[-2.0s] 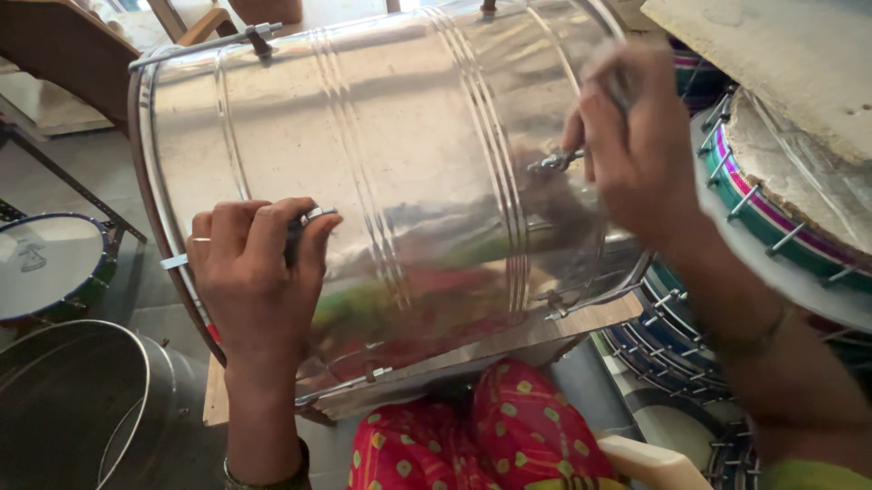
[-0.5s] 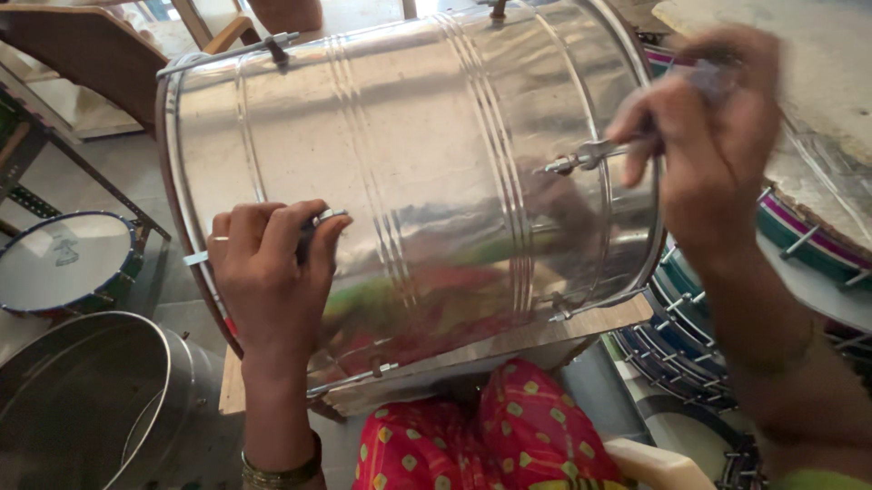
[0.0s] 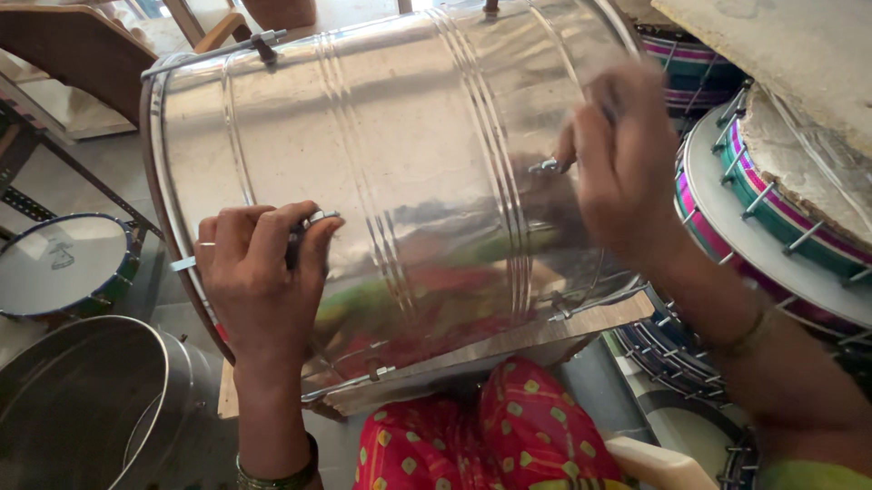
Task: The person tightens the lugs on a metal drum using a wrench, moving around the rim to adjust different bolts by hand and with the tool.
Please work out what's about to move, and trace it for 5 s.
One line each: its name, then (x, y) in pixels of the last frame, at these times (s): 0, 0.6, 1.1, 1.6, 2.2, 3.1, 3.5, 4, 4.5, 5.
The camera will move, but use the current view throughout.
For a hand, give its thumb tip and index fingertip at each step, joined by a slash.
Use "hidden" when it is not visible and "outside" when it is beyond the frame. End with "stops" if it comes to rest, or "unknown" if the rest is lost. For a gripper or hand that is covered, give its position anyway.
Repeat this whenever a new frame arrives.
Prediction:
large steel drum: (402, 191) (404, 191) (406, 192) (405, 189) (405, 187) (418, 190) stops
open-ended metal wrench: (597, 129) (606, 113) (579, 114) (650, 124) (599, 125) (568, 105) (609, 179) (594, 95) (598, 155) (614, 95)
right hand: (584, 114)/(588, 110) (615, 61)/(615, 37) (583, 83)/(578, 50) (665, 82)/(681, 57) (593, 112)/(596, 100) (559, 62)/(553, 40) (599, 179)/(616, 169) (600, 47)/(600, 13) (589, 136)/(602, 129) (629, 46)/outside

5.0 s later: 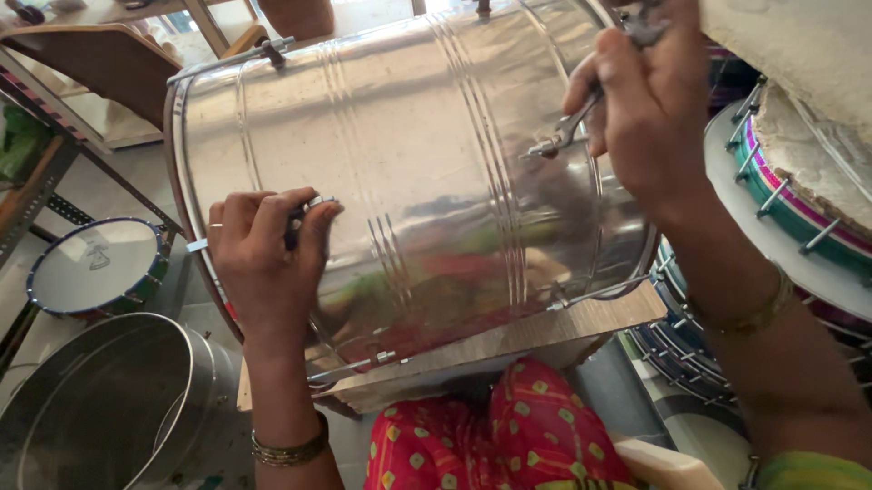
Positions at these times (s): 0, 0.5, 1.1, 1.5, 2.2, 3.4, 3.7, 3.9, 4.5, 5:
open-ended metal wrench: (602, 88) (576, 114) (605, 92) (553, 96) (596, 93) (674, 67) (608, 90) (585, 80) (582, 100) (630, 67)
left hand: (333, 206)/(304, 198) (334, 209)/(304, 198) (334, 204)/(307, 198) (332, 208)/(303, 200) (332, 202)/(304, 197) (331, 205)/(307, 198) (331, 205)/(307, 197) (331, 206)/(306, 193) (332, 214)/(309, 201) (332, 224)/(310, 210)
right hand: (614, 41)/outside (576, 87)/(575, 72) (615, 50)/(625, 8) (544, 58)/(539, 46) (610, 50)/(608, 27) (713, 17)/outside (613, 29)/(613, 21) (585, 21)/(584, 12) (588, 53)/(584, 38) (655, 7)/outside

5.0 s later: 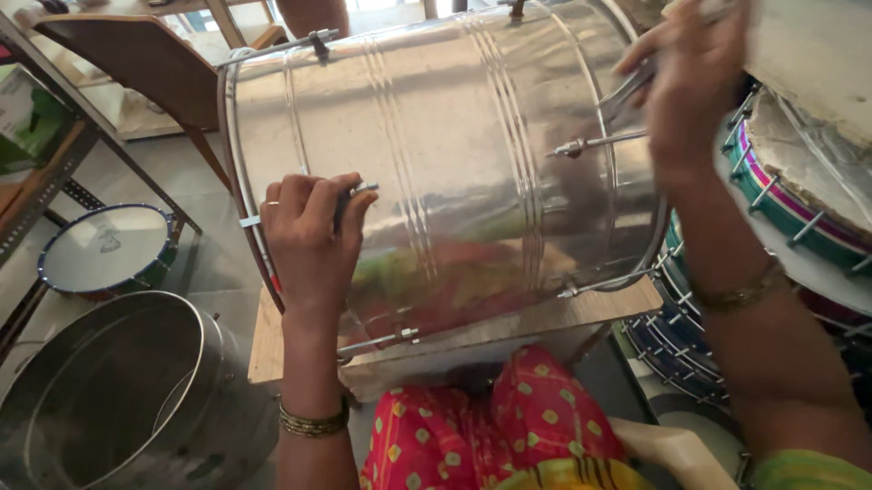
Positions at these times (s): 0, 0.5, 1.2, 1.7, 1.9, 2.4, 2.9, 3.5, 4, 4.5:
large steel drum: (447, 174) (462, 167) (447, 155) (447, 148) (445, 149) (446, 160) (451, 164) (447, 165) (446, 161) (435, 161)
open-ended metal wrench: (654, 65) (703, 108) (442, 135) (365, 90) (366, 114) (381, 175) (383, 100) (386, 160) (394, 159) (364, 109)
left hand: (371, 194)/(354, 179) (363, 201)/(349, 171) (348, 179)/(329, 150) (349, 180)/(330, 149) (347, 180)/(327, 147) (344, 180)/(328, 151) (340, 176)/(326, 149) (333, 172)/(321, 144) stops
right hand: (680, 11)/outside (730, 52)/(729, 39) (437, 107)/(430, 77) (343, 43)/(347, 31) (356, 91)/(362, 74) (361, 194)/(374, 189) (372, 56)/(373, 43) (391, 162)/(397, 153) (400, 162)/(406, 150) (354, 83)/(363, 82)

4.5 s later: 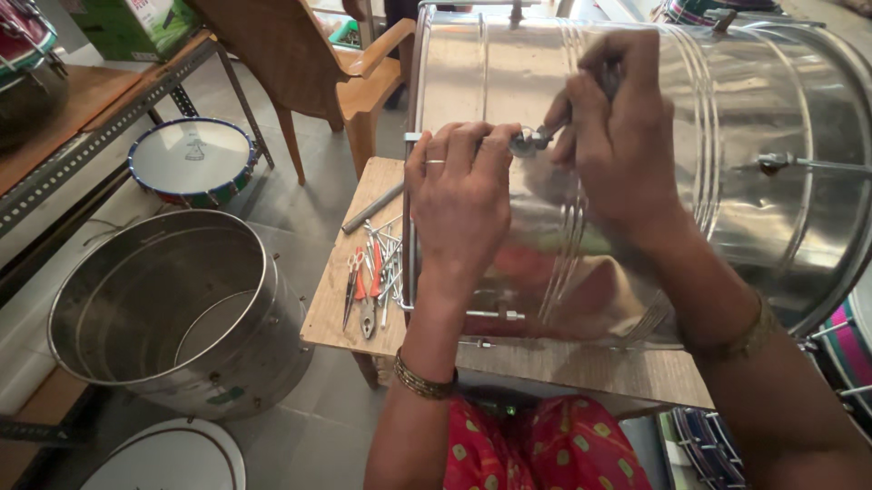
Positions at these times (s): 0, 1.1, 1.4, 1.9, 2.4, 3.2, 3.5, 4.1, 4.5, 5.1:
large steel drum: (634, 184) (640, 184) (642, 187) (628, 181) (615, 184) (607, 177) (609, 179) (644, 185) (622, 184) (654, 192)
open-ended metal wrench: (579, 106) (564, 84) (578, 61) (574, 165) (561, 91) (589, 172) (587, 137) (621, 111) (539, 187) (583, 87)
left hand: (503, 156)/(509, 126) (494, 169)/(508, 134) (495, 172)/(511, 138) (493, 174)/(511, 131) (487, 177)/(506, 139) (488, 175)/(508, 130) (488, 172)/(507, 129) (488, 172)/(513, 129) (499, 171)/(510, 127) (490, 158)/(517, 121)
right hand: (581, 75)/(592, 77) (559, 36)/(563, 25) (597, 5)/outside (571, 145)/(590, 139) (585, 27)/(569, 46) (591, 177)/(619, 163) (592, 121)/(613, 110) (630, 92)/(644, 68) (528, 187)/(543, 180) (600, 35)/(608, 25)

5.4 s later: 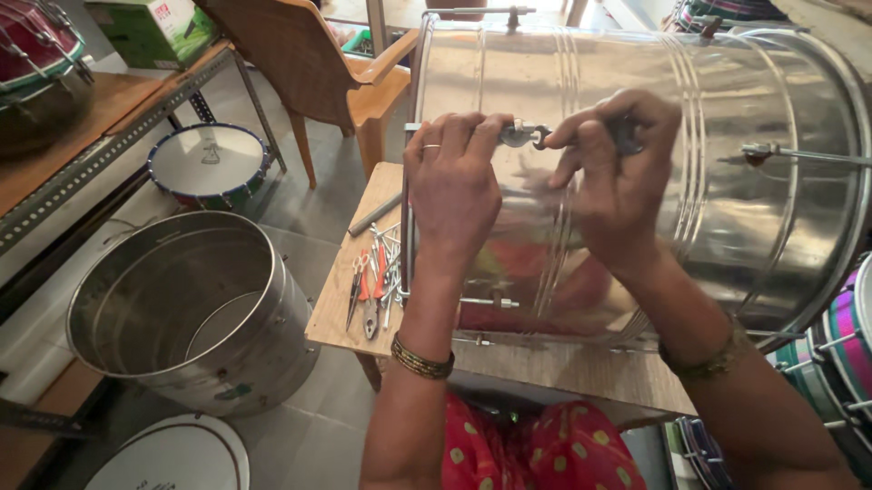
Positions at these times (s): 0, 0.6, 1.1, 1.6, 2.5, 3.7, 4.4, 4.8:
large steel drum: (629, 180) (606, 168) (626, 180) (604, 173) (618, 181) (621, 186) (624, 175) (620, 183)
open-ended metal wrench: (593, 136) (562, 91) (591, 109) (558, 138) (570, 136) (570, 124) (550, 89) (555, 130)
right hand: (589, 122)/(607, 116) (560, 68)/(566, 55) (600, 88)/(615, 90) (546, 140)/(560, 138) (569, 126)/(590, 120) (564, 112)/(582, 107) (565, 29)/(557, 53) (546, 114)/(556, 107)

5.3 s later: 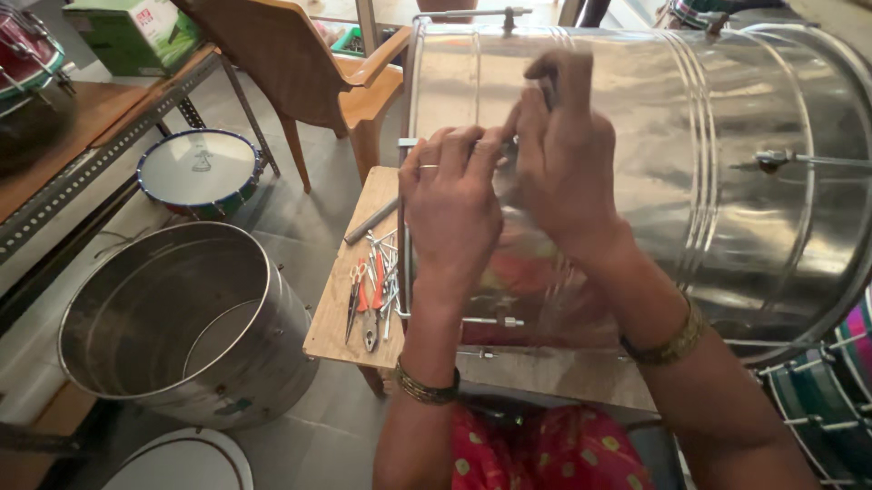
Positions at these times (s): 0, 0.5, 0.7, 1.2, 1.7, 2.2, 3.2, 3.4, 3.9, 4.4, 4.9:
large steel drum: (629, 188) (637, 198) (628, 206) (618, 198) (628, 195) (606, 198) (652, 257) (652, 244) (645, 215) (635, 203) (620, 212)
open-ended metal wrench: (534, 112) (573, 98) (780, 87) outside outside (825, 354) outside outside outside outside outside
left hand: (480, 171)/(497, 129) (481, 161)/(501, 129) (477, 167)/(503, 129) (475, 173)/(500, 131) (452, 194)/(407, 150) (422, 325)/(411, 327) (392, 342)/(375, 351) (399, 314)/(375, 315) (509, 194)/(497, 169) (521, 175)/(491, 160) (517, 198)/(485, 184)
right hand: (530, 92)/(537, 73) (583, 59)/(594, 43) (851, 27)/(836, 20) outside outside/(867, 282) (811, 340)/(815, 322) outside outside outside outside outside

